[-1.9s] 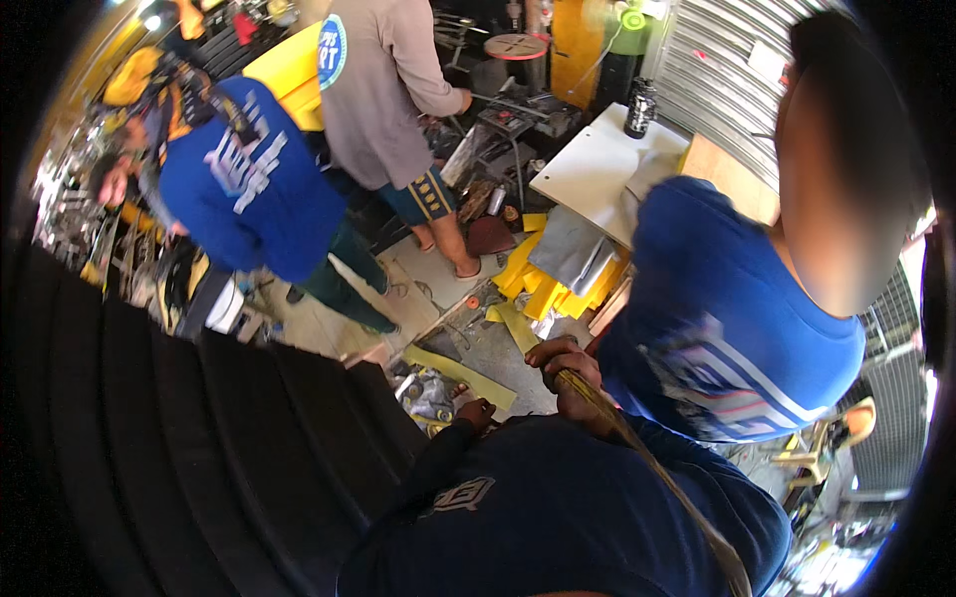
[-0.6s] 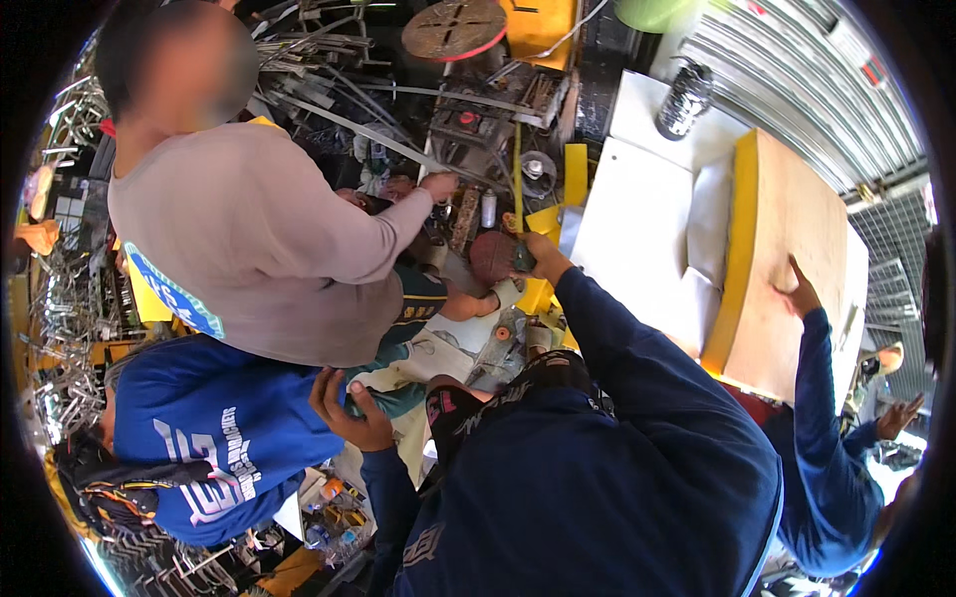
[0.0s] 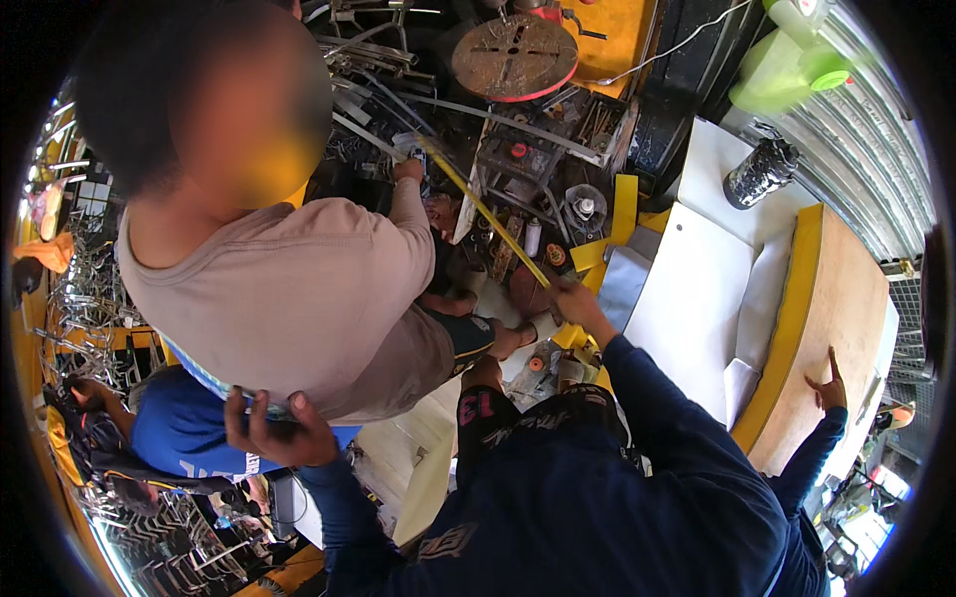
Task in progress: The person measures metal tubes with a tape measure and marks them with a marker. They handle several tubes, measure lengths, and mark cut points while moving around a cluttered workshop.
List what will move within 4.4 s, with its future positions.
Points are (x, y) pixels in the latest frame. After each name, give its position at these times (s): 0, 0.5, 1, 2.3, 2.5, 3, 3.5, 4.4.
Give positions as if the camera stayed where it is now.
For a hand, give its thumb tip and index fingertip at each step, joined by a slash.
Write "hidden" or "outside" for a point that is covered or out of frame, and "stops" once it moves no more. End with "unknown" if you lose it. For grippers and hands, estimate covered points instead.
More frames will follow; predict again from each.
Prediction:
blue and black tape measure with yellow blade: (559, 298) (487, 209) (486, 205) (569, 364) (565, 365) (524, 322) (571, 375) (566, 517)
right hand: (548, 286)/(553, 287) (480, 206)/(483, 207) (476, 202)/(481, 206) (560, 354)/(563, 367) (557, 359)/(560, 367) (560, 359)/(562, 361) (565, 362)/(564, 360) (561, 520)/(556, 518)

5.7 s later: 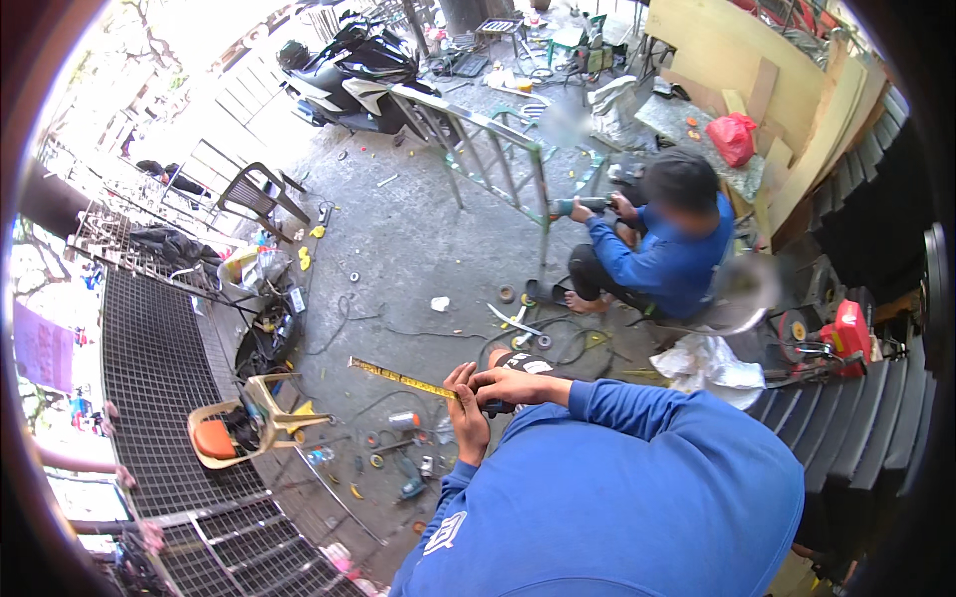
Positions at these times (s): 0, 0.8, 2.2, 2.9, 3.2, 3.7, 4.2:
blue and black tape measure with yellow blade: (494, 401) (313, 198) (477, 44) (480, 49) (478, 47) (489, 32) (515, 27)
short shiny round steel tube: hidden (530, 55) (530, 55) (533, 59) (528, 58) (520, 6) outside
left hand: (455, 387)/(470, 367) (319, 175)/(326, 183) (482, 39)/(485, 43) (482, 52)/(485, 55) (478, 49)/(481, 52) (494, 28)/(495, 34) (516, 27)/(516, 32)
right hand: (477, 400)/(468, 400) (350, 89)/(357, 93) (496, 32)/(499, 36) (537, 75)/(539, 77) (531, 73)/(529, 74) (518, 16)/(518, 20) outside

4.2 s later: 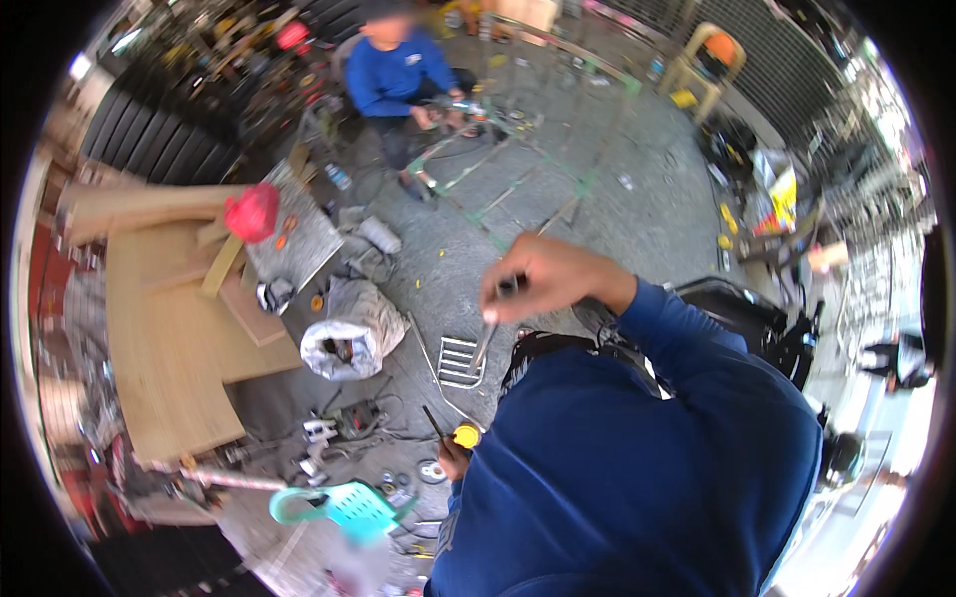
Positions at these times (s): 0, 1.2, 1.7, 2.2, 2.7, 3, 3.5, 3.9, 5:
blue and black tape measure with yellow blade: (448, 448) (670, 83) (673, 46) (600, 18) (539, 6) outside outside outside hidden
short shiny round steel tube: (491, 328) (765, 217) (764, 144) (680, 1) outside outside outside outside outside
left hand: (446, 437)/(451, 437) (673, 64)/(673, 74) (678, 36)/(678, 41) (595, 6)/(596, 14) outside/(528, 2) outside outside outside outside
right hand: (496, 311)/(489, 302) (817, 208)/(807, 217) (788, 130)/(786, 139) outside/(705, 0) outside outside outside outside outside

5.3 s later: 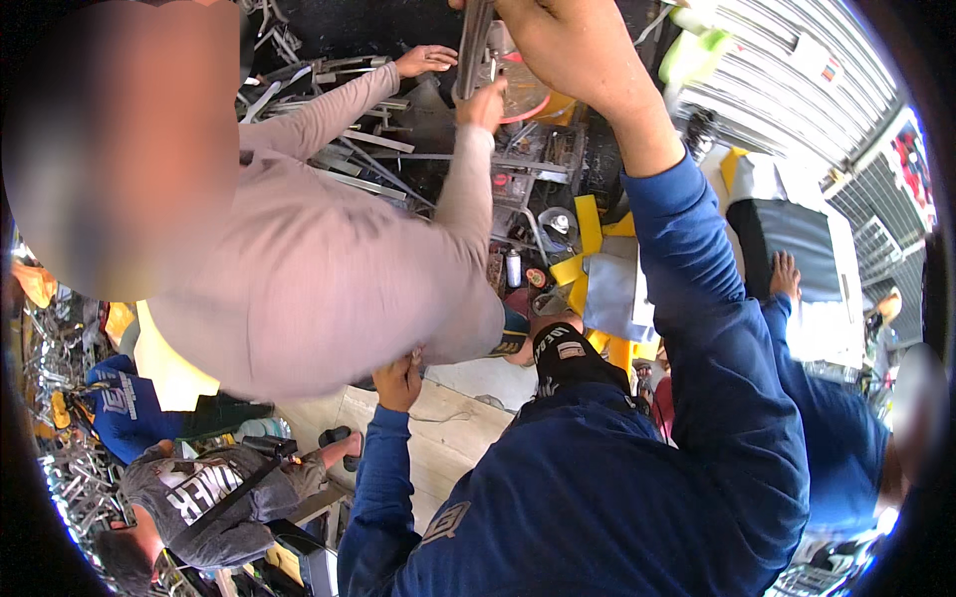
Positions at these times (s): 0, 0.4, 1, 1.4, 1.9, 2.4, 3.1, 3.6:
blue and black tape measure with yellow blade: hidden hidden hidden (198, 444) (181, 456) (171, 469) hidden hidden
short shiny round steel tube: (475, 37) (399, 36) (377, 80) (356, 85) (345, 77) (342, 100) (308, 100) (310, 104)
left hand: (415, 355)/(417, 343) (455, 300)/(450, 286) (396, 431)/(382, 417) (140, 435)/(152, 405) (113, 416)/(134, 396) (92, 412)/(114, 411) (78, 308)/(99, 330) (77, 339)/(102, 354)
right hand: outside (390, 20)/(392, 4) (373, 95)/(375, 77) (358, 103)/(353, 83) (353, 104)/(347, 83) (349, 119)/(335, 97) (345, 131)/(321, 112) (348, 136)/(322, 116)

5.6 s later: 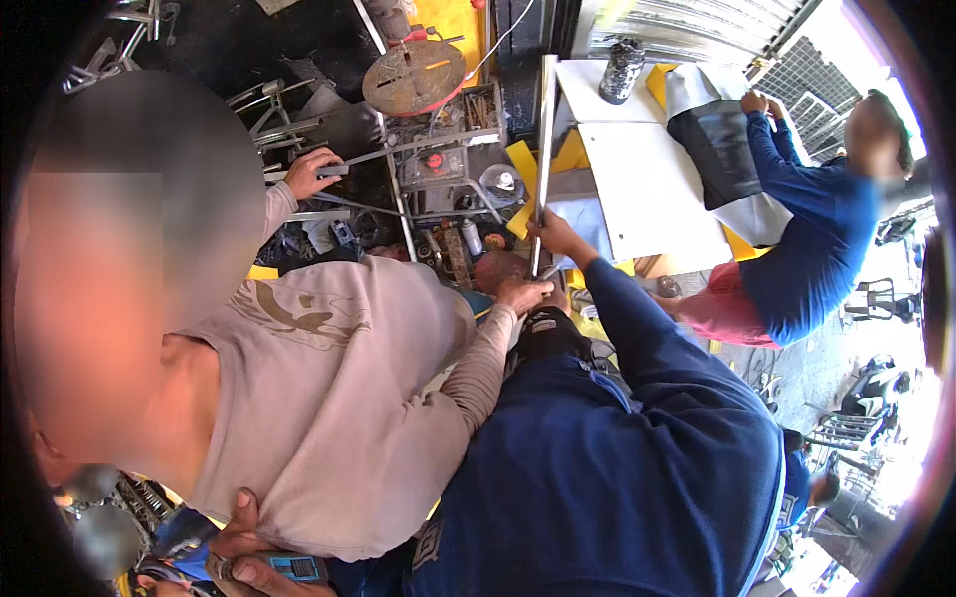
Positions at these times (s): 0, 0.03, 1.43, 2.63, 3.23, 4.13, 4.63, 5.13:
blue and black tape measure with yellow blade: (291, 567) (294, 565) outside (546, 386) (491, 410) (463, 509) (402, 517) (346, 520)
short shiny round steel tube: (542, 172) (530, 172) (541, 83) (614, 158) (503, 159) hidden hidden (474, 156)
left hand: (224, 564)/(250, 538) (222, 562)/(248, 534) outside (529, 331)/(535, 299) (453, 405)/(430, 368) (361, 520)/(296, 553) outside (208, 503)/(188, 462)
right hand: (528, 226)/(537, 218) (520, 219)/(530, 213) (517, 185)/(523, 149) (582, 246)/(580, 230) (521, 198)/(526, 190) (388, 187)/(388, 185) (386, 183)/(384, 180) (536, 220)/(532, 188)

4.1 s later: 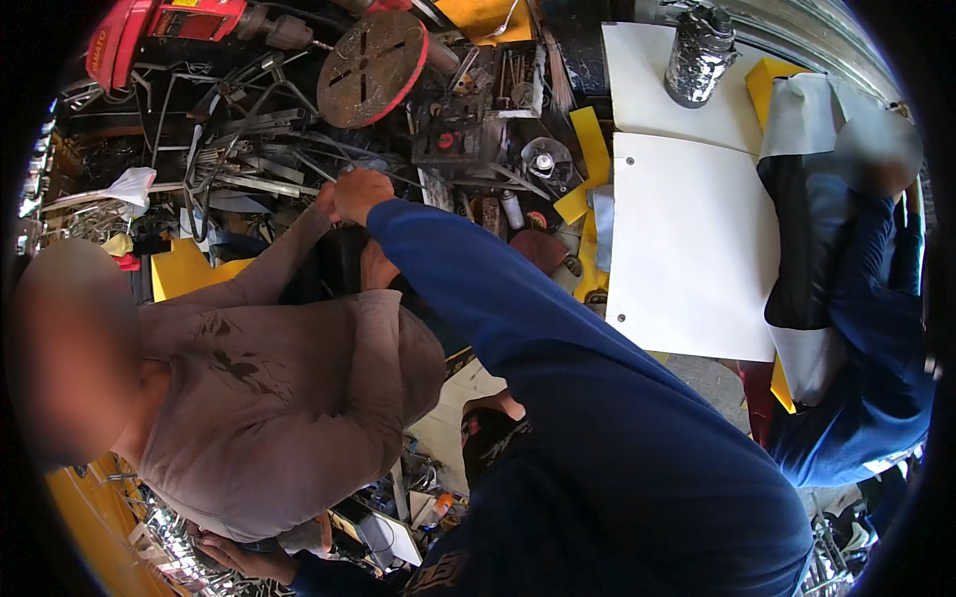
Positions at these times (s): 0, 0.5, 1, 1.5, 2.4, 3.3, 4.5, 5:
blue and black tape measure with yellow blade: (299, 537) (271, 522) (247, 507) (228, 493) (519, 574) hidden hidden hidden
short shiny round steel tube: hidden hidden (364, 234) (621, 568) outside (773, 563) (901, 435) hidden
left hand: (234, 522)/(195, 530) (214, 538)/(200, 529) (178, 476)/(172, 447) (215, 488)/(208, 462) (562, 573)/(581, 561) (777, 520)/(780, 509) (870, 478)/(868, 470) unknown
right hand: (343, 207)/(348, 199) (339, 204)/(341, 196) (435, 325)/(441, 280) (535, 564)/(549, 561) outside (782, 555)/(777, 548) (905, 430)/(900, 426) unknown

